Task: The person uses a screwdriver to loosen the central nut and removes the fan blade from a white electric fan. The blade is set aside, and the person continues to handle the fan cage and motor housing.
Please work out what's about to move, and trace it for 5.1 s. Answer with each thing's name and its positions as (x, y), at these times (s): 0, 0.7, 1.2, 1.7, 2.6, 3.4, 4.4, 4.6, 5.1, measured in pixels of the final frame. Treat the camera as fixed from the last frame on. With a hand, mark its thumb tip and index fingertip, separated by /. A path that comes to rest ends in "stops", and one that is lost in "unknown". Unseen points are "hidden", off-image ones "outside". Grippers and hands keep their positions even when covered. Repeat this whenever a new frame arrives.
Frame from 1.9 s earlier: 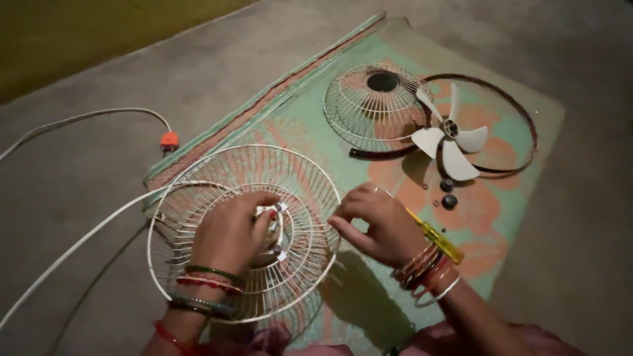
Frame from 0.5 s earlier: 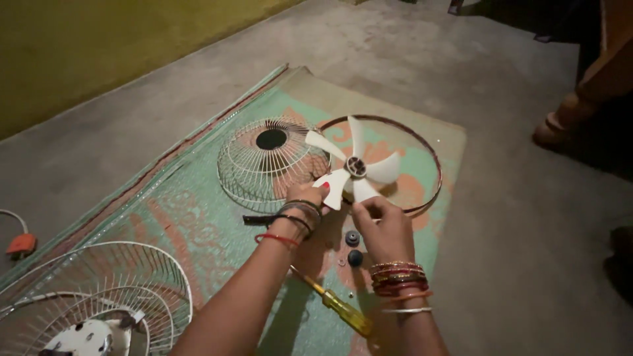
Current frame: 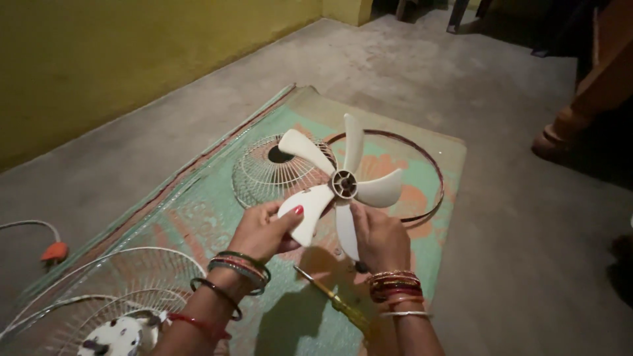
white five-blade fan propeller: (343, 184) (326, 186) (305, 198) (309, 198) (298, 207) (284, 211) (272, 226) (272, 232) (269, 249)
left hand: (302, 211)/(306, 209) (282, 188)/(289, 202) (308, 222)/(308, 214) (266, 190)/(277, 199) (241, 178)/(275, 174) (263, 193)/(275, 163) (192, 204)/(223, 186) (202, 214)/(227, 210) (223, 258)/(231, 247)
right hand: (356, 204)/(356, 206) (346, 207)/(345, 207) (333, 216)/(332, 213) (337, 213)/(336, 216) (339, 206)/(347, 204) (289, 228)/(297, 217) (319, 211)/(326, 207) (308, 222)/(321, 210) (312, 220)/(327, 202)

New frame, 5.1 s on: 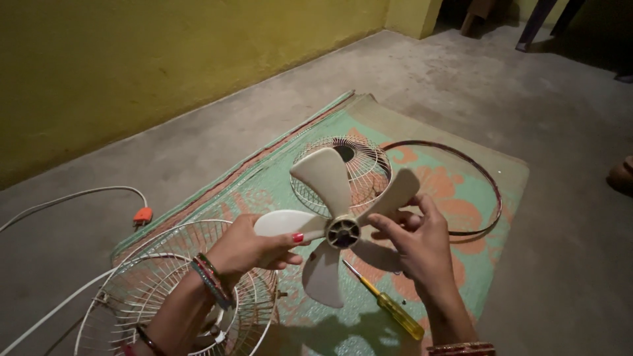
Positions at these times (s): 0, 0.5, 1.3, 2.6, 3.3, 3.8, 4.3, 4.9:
white five-blade fan propeller: (342, 232) (330, 228) (333, 233) (310, 213) (322, 239) (295, 235) (290, 199) (321, 207)
left hand: (294, 238)/(297, 231) (295, 202)/(264, 160) (338, 248)/(349, 190) (315, 190)/(295, 226) (327, 219)/(298, 251) (298, 216)/(282, 246) (284, 181)/(282, 215) (311, 196)/(306, 221)
right hand: (377, 214)/(390, 200) (381, 212)/(375, 208) (387, 207)/(376, 204) (388, 214)/(413, 174) (359, 220)/(353, 190) (408, 198)/(381, 209) (328, 231)/(327, 206) (333, 227)/(349, 195)

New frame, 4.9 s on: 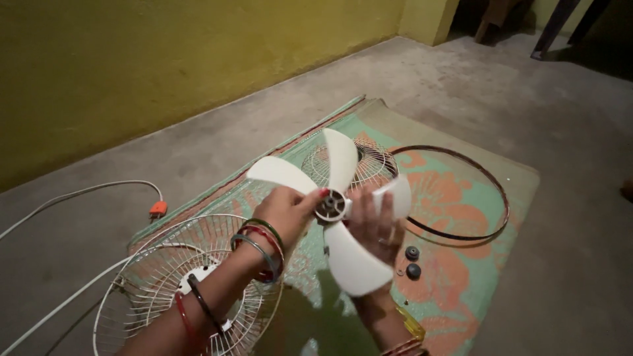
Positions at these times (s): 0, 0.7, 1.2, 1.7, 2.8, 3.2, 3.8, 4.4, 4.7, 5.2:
white five-blade fan propeller: (331, 206) (302, 213) (304, 193) (299, 178) (301, 185) (290, 197) (328, 179) (309, 191) stops
left hand: (322, 194)/(316, 219) (296, 199)/(289, 224) (275, 154)/(288, 176) (282, 224)/(299, 192) (288, 232)/(300, 215) (288, 223)/(286, 212) (275, 207)/(280, 203) (324, 194)/(236, 118) (277, 159)/(187, 113) (243, 190)/(196, 170)
right hand: (342, 226)/(359, 195) (366, 209)/(352, 211) (338, 231)/(330, 212) (331, 239)/(318, 199) (302, 261)/(321, 199) (309, 242)/(308, 227) (343, 212)/(334, 206) (329, 223)/(321, 225) (329, 222)/(318, 225) (332, 220)/(322, 215)

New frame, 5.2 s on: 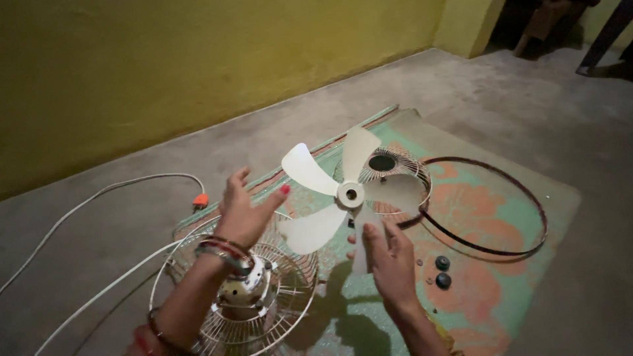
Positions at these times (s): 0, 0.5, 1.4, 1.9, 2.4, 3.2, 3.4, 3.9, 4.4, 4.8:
white five-blade fan propeller: (350, 195) (326, 206) (250, 233) (245, 249) (233, 243) (242, 224) (238, 237) (239, 245) (242, 250) (244, 251)
left hand: (286, 191)/(241, 170) (212, 248)/(216, 236) (162, 221)/(207, 237) (186, 252)/(208, 254) (159, 232)/(196, 241) (197, 242)/(225, 245) (214, 248)/(238, 253) (220, 253)/(240, 265) (227, 258)/(241, 272) (230, 268)/(245, 274)
right hand: (369, 225)/(359, 220) (354, 234)/(349, 216) (286, 265)/(258, 245) (286, 290)/(262, 255) (273, 274)/(250, 252) (279, 231)/(276, 238) (274, 245)/(273, 253) (269, 254)/(274, 259) (273, 250)/(278, 264) (272, 256)/(276, 266)

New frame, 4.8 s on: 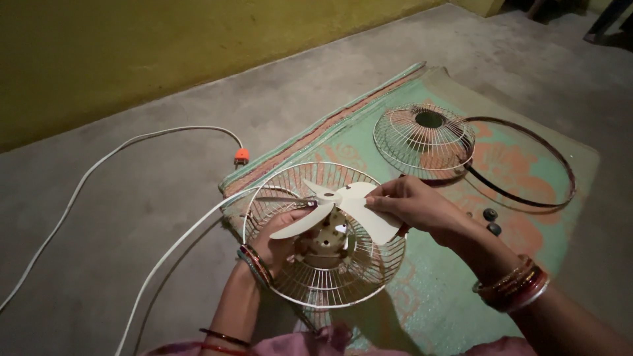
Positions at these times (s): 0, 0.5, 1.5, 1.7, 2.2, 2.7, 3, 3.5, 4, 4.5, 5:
white five-blade fan propeller: (328, 198) (331, 199) (332, 206) (332, 207) (325, 204) (331, 202) (340, 207) (337, 202) (322, 189) (281, 164) (248, 162)
left hand: (313, 215)/(325, 220) (311, 220)/(323, 217) (326, 229)/(324, 232) (322, 230)/(325, 221) (259, 228)/(240, 214) (258, 187)/(254, 197) (295, 156)/(289, 163) (337, 128)/(331, 121) (329, 193)/(302, 190) (274, 171)/(278, 183) (233, 170)/(248, 164)
right hand: (367, 201)/(365, 212) (370, 208)/(368, 209) (358, 213)/(363, 178) (347, 217)/(338, 181) (348, 198)/(347, 199) (355, 210)/(359, 215) (354, 229)/(363, 236) (342, 224)/(344, 237) (328, 211)/(335, 216) (303, 208)/(313, 197) (329, 217)/(332, 178)

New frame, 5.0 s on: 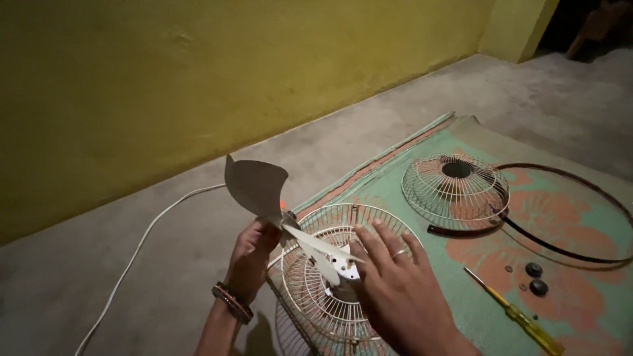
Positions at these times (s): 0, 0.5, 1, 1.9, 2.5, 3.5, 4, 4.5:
white five-blade fan propeller: (285, 223) (295, 235) (373, 261) (486, 270) (477, 255) (332, 235) (325, 264) (327, 258)
small metal screw: (535, 316) (535, 316) (535, 316) hidden hidden (452, 260) (391, 247) (350, 242)
left hand: (272, 231)/(285, 225) (289, 239)/(305, 229) (368, 263)/(363, 261) (486, 270)/(473, 261) (479, 256)/(469, 250) (332, 250)/(339, 234) (318, 273)/(341, 265) (305, 250)/(340, 258)
right hand: (354, 282)/(356, 244) (360, 271)/(354, 237) (439, 291)/(433, 279) (540, 308)/(535, 304) (536, 305)/(535, 300) (460, 260)/(445, 259) (403, 248)/(389, 243) (362, 249)/(354, 240)

